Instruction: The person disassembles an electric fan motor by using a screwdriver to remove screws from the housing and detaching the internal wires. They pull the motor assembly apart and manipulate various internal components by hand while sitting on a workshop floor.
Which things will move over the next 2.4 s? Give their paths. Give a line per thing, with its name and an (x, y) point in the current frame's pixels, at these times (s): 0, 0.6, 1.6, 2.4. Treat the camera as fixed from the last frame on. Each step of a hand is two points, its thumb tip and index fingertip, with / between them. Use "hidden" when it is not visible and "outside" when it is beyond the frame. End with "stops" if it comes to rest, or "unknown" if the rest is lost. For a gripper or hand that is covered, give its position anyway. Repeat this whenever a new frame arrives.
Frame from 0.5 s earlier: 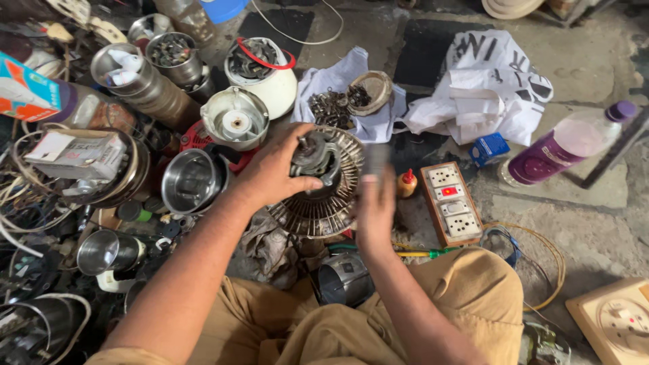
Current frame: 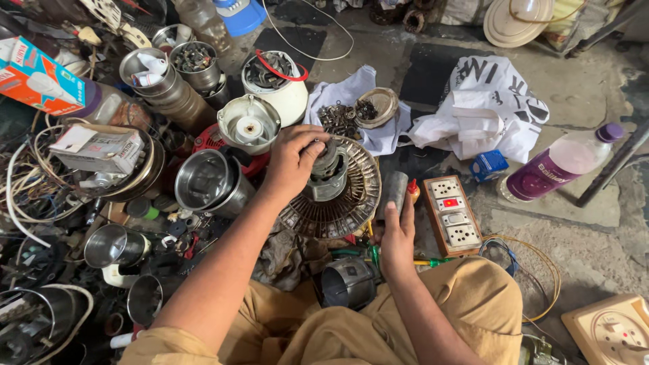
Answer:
grey metal cylinder: (393, 196) (391, 196) (404, 160) (399, 215)
left hand: (321, 145)/(324, 136) (344, 162)/(293, 129) (297, 182)/(316, 133) (301, 145)/(306, 142)
right hand: (391, 205)/(403, 189) (390, 206)/(402, 191) (372, 168)/(395, 152) (400, 218)/(408, 208)

